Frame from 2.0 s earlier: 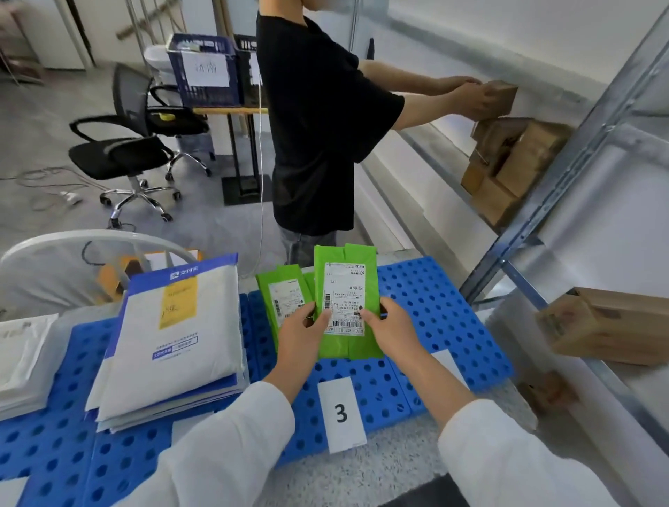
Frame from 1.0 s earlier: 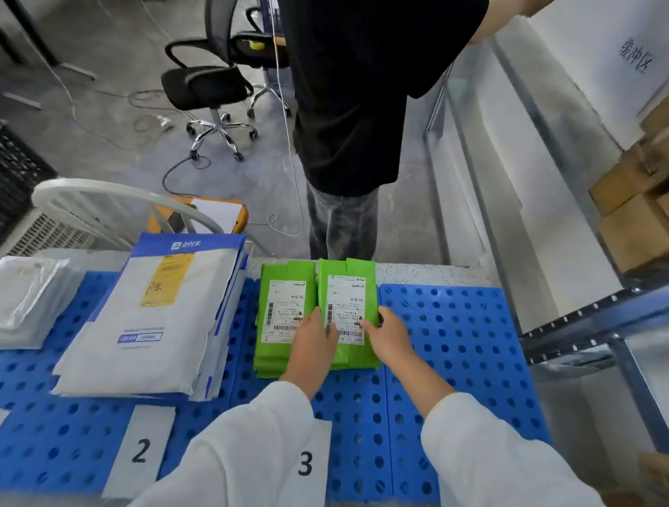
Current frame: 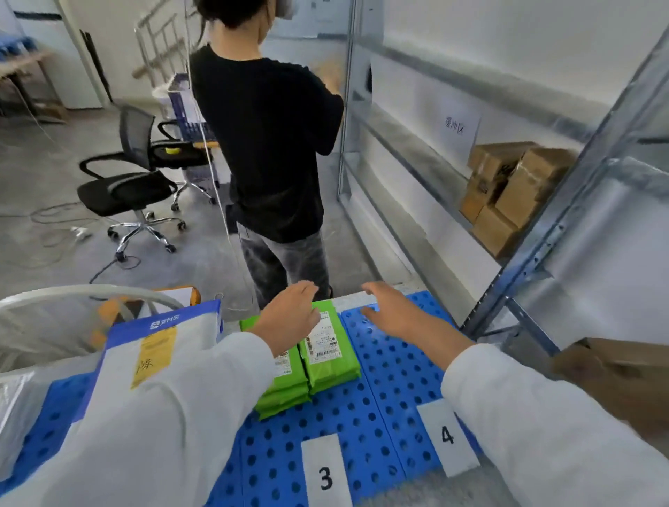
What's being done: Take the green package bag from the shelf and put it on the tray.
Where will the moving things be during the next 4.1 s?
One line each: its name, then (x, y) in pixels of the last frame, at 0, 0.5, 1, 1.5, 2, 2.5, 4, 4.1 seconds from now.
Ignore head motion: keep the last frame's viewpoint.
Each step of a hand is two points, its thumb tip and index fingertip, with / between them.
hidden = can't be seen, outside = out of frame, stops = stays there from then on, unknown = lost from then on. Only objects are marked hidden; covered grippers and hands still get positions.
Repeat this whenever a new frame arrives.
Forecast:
left hand: (317, 305)/(317, 282) (421, 418)/(431, 362) outside unknown
right hand: (361, 307)/(364, 283) (468, 443)/(491, 400) outside unknown

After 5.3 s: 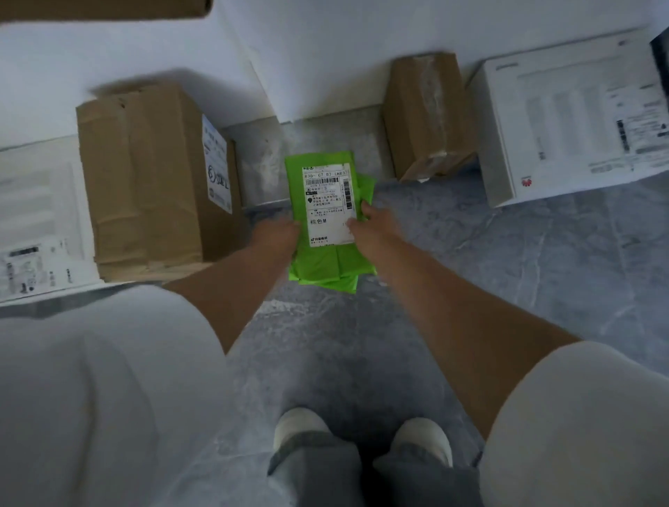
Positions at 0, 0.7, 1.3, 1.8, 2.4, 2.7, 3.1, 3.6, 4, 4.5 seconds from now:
green package bag: (328, 214) (343, 339) hidden hidden hidden hidden hidden hidden hidden hidden
left hand: (299, 226)/(299, 228) (255, 383)/(260, 357) unknown
right hand: (349, 221)/(361, 202) (399, 436)/(399, 359) unknown

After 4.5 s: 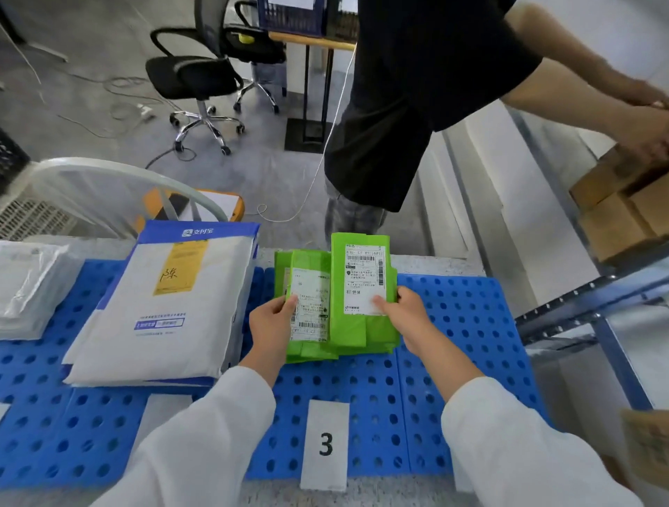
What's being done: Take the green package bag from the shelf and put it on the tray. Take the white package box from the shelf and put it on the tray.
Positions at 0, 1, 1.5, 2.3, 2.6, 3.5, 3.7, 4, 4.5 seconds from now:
green package bag: (363, 290) (361, 298) (370, 333) stops
green package bag: (309, 304) (309, 302) (306, 266) stops
left hand: (296, 296)/(295, 306) (320, 274)/(311, 253) (433, 317)/(446, 267) unknown
right hand: (375, 296)/(377, 290) (370, 285)/(385, 262) (460, 330)/(481, 307) unknown

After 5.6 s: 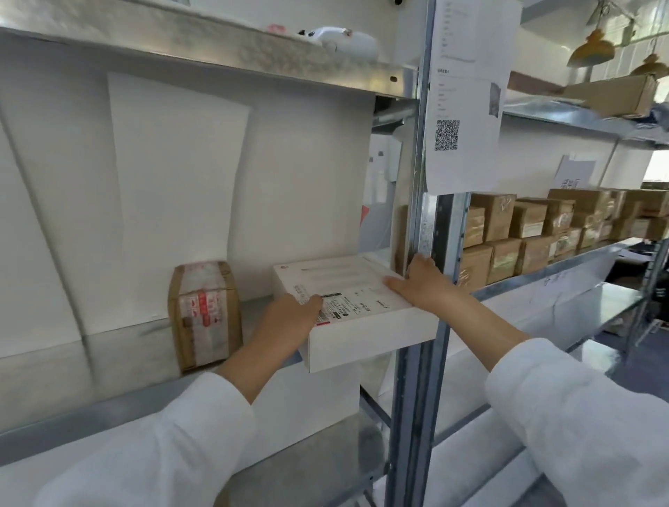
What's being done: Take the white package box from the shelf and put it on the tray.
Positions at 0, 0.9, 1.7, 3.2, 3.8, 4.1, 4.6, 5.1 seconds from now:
white package box: (353, 306) (376, 295) hidden hidden hidden hidden hidden hidden
left hand: (316, 295)/(317, 301) (319, 313)/(322, 295) unknown
right hand: (383, 277)/(403, 271) (425, 299)/(421, 306) unknown

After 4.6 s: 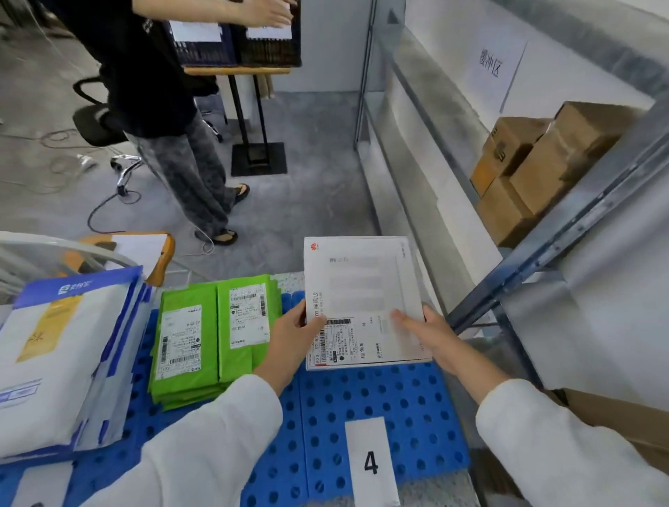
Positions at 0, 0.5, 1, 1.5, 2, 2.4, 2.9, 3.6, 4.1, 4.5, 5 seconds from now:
white package box: (364, 301) (354, 320) (357, 319) (359, 337) stops
left hand: (324, 317)/(328, 301) (323, 331)/(326, 319) (321, 314)/(324, 304) (332, 289)/(343, 258) outside/(558, 423) unknown
right hand: (389, 308)/(396, 306) (380, 325)/(388, 316) (395, 305)/(402, 289) (382, 310)/(399, 286) outside/(635, 470) unknown

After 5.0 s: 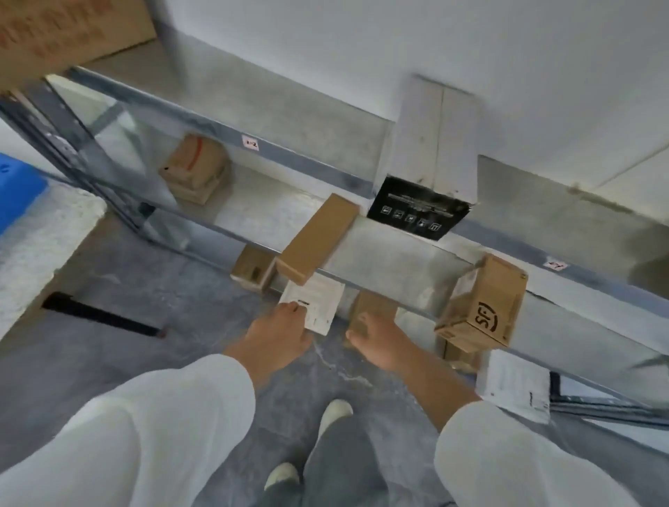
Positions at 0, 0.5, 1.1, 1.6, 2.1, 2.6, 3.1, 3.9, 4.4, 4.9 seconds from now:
white package box: (313, 300) (313, 300) (312, 301) (308, 301) (295, 317) (284, 358) (277, 441) hidden hidden outside
left hand: (310, 327)/(302, 314) (293, 318)/(285, 310) (285, 307)/(278, 295) (288, 296)/(287, 297) (270, 312)/(272, 317) (253, 360)/(252, 361) (219, 485)/(212, 459) unknown
right hand: (349, 328)/(361, 320) (324, 311)/(329, 315) (319, 308)/(334, 305) (316, 301)/(331, 298) (310, 315)/(323, 310) (304, 363)/(316, 350) (315, 443)/(345, 393) unknown

